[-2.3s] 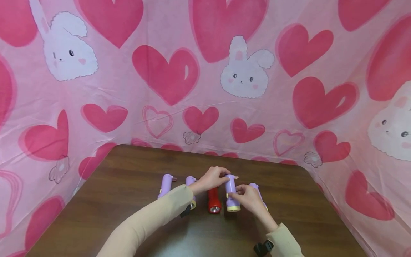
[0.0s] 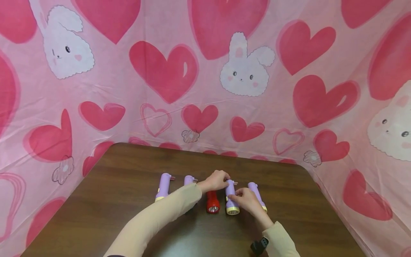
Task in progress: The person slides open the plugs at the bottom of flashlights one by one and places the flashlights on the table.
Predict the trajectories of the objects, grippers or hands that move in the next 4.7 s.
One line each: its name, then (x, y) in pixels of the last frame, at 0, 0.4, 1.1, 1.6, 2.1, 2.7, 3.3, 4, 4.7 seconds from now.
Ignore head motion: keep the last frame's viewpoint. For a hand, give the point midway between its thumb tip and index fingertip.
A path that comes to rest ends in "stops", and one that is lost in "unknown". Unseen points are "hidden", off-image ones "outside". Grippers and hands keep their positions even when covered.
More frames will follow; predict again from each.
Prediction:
right hand: (232, 200) (233, 199) (234, 200) (237, 196) (245, 191) (257, 191) (263, 197) (261, 199) (260, 201)

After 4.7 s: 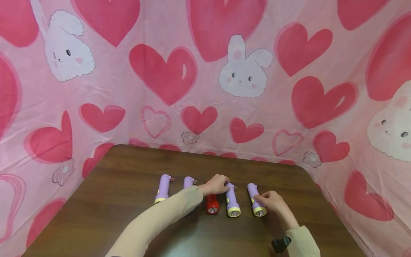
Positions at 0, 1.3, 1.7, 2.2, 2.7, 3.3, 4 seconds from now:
purple flashlight with yellow rim: (256, 199) (256, 199) (256, 199) (255, 197) (255, 197) (252, 194) (247, 192)
left hand: (230, 188) (230, 189) (230, 189) (231, 188) (231, 187) (233, 184) (236, 182)
right hand: (259, 201) (258, 203) (258, 202) (258, 200) (257, 199) (255, 197) (251, 195)

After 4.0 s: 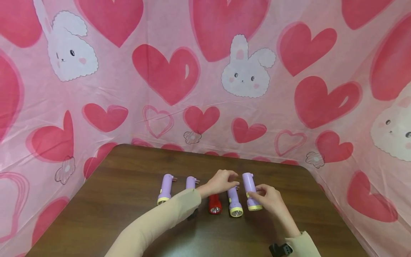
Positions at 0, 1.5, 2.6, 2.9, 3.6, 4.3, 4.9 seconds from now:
purple flashlight with yellow rim: (251, 191) (245, 193) (242, 197) (241, 196) stops
right hand: (253, 195) (246, 194) (242, 199) stops

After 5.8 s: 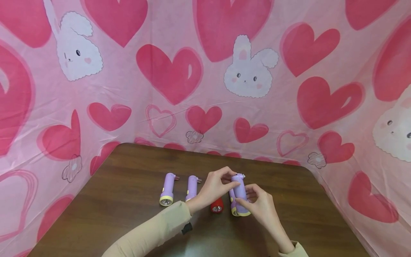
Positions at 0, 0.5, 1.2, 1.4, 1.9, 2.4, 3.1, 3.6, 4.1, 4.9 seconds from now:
purple flashlight with yellow rim: (241, 195) (240, 194) (239, 195) (239, 195) (239, 196) (239, 196) (241, 196) (242, 195) (245, 194) (250, 194)
left hand: (239, 183) (240, 183) (239, 183) (239, 183) (239, 182) (239, 183) (239, 181) (241, 180) (244, 178) (249, 179)
right hand: (240, 197) (240, 197) (239, 198) (239, 198) (239, 199) (239, 199) (240, 198) (241, 197) (245, 195) (250, 196)

